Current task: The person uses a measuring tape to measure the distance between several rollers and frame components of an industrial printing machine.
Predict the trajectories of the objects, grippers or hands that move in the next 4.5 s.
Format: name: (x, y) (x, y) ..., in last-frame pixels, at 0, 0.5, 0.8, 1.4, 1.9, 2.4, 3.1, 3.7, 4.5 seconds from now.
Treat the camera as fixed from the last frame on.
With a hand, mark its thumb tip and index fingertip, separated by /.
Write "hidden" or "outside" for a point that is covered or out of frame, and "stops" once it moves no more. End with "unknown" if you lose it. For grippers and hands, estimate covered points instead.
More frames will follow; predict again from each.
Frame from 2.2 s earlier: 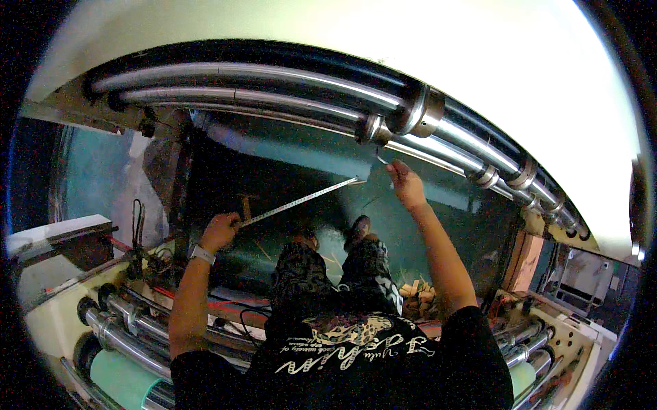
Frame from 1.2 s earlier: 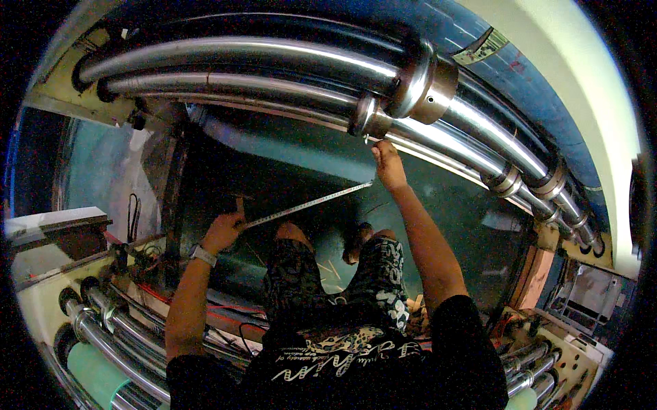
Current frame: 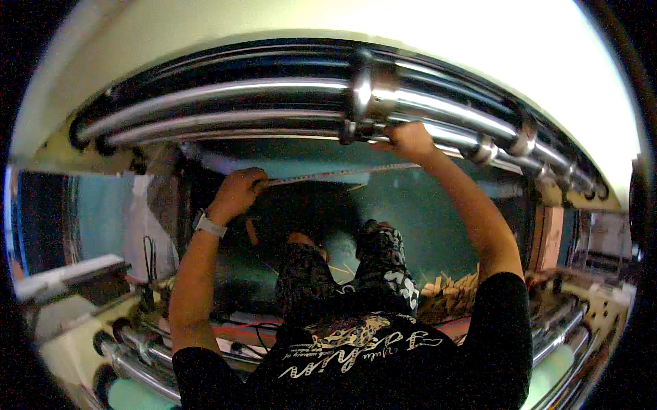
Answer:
green tape measure with white blade: (323, 175) (342, 167) (345, 169) (344, 170) (371, 153) (405, 118) (392, 117) (394, 125) (389, 123)
small metal hex key: (378, 139) (346, 131) (342, 128) (338, 117) hidden hidden hidden hidden hidden
left hand: (261, 184)/(260, 179) (295, 162)/(297, 157) (293, 165)/(294, 160) (297, 167)/(298, 162) (291, 155)/(291, 150) (307, 114)/(307, 112) (318, 107)/(312, 103) (330, 122)/(316, 99) (320, 115)/(312, 108)
right hand: (378, 144)/(390, 137) (359, 141)/(364, 136) (354, 143)/(359, 138) (349, 135)/(348, 132) (458, 161)/(458, 166) (492, 151)/(492, 152) (502, 146)/(499, 149) (499, 146)/(496, 149) (497, 148)/(495, 152)

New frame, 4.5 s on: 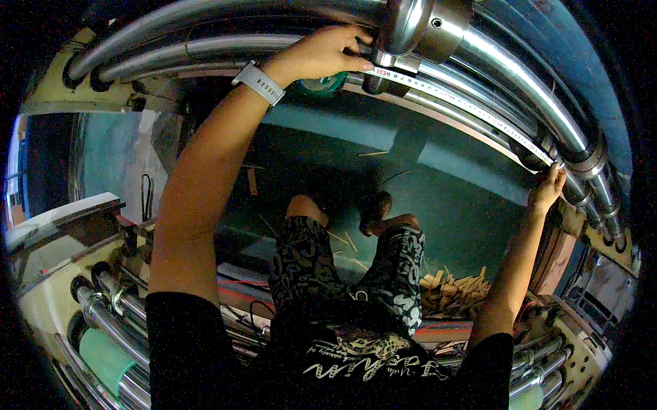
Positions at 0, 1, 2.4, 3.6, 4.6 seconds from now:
green tape measure with white blade: (452, 99) (463, 111) (451, 100) (336, 183) (307, 189)
left hand: (369, 68)/(359, 57) (377, 79)/(364, 51) (371, 69)/(368, 66) (270, 182)/(266, 178) (244, 197)/(241, 193)
right hand: (557, 164)/(553, 167) (557, 164)/(551, 168) (557, 165)/(553, 165) (429, 126)/(430, 120) (421, 119)/(425, 120)

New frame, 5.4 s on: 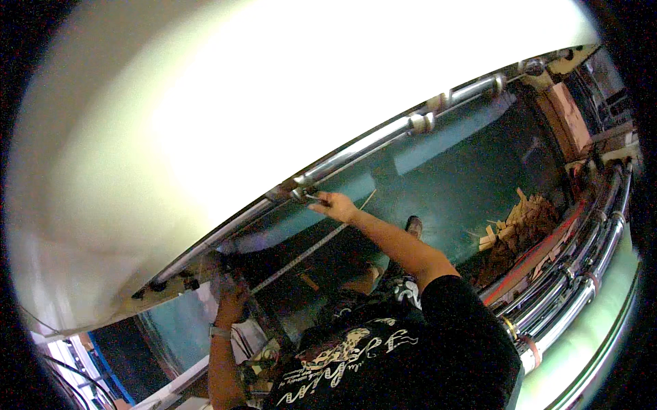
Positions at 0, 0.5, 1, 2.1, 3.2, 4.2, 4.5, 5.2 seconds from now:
green tape measure with white blade: (303, 255) (340, 188) (342, 154) (349, 137) (447, 87) (448, 88) (474, 95) (528, 69)
small metal hex key: (312, 198) (480, 125) hidden hidden hidden hidden hidden hidden
left hand: (246, 299)/(243, 294) (257, 245)/(253, 240) (264, 205)/(258, 200) (266, 186)/(267, 179) (375, 127)/(364, 120) (384, 120)/(368, 109) (412, 140)/(400, 134) (500, 88)/(492, 83)
right hand: (310, 205)/(317, 204) (469, 126)/(463, 123) (445, 91)/(446, 92) (475, 82)/(469, 86) (512, 62)/(510, 61) (517, 66)/(514, 61) (516, 75)/(517, 72) (554, 58)/(552, 51)

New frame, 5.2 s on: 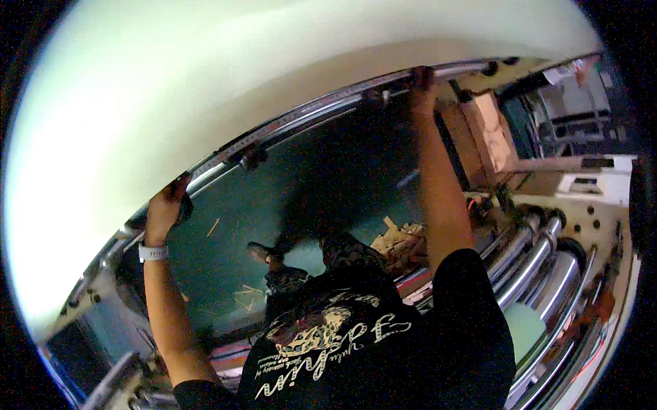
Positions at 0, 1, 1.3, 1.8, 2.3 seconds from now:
green tape measure with white blade: (293, 116) (284, 127) (285, 110) (238, 229) (211, 244)
small metal hex key: hidden hidden hidden (350, 250) (290, 348)
left hand: (184, 183)/(184, 173) (198, 176)/(190, 160) (198, 177)/(195, 165) (230, 228)/(233, 218) (224, 241)/(230, 236)
right hand: (413, 74)/(418, 63) (416, 82)/(419, 75) (423, 85)/(424, 75) (347, 253)/(345, 256) (293, 351)/(295, 354)

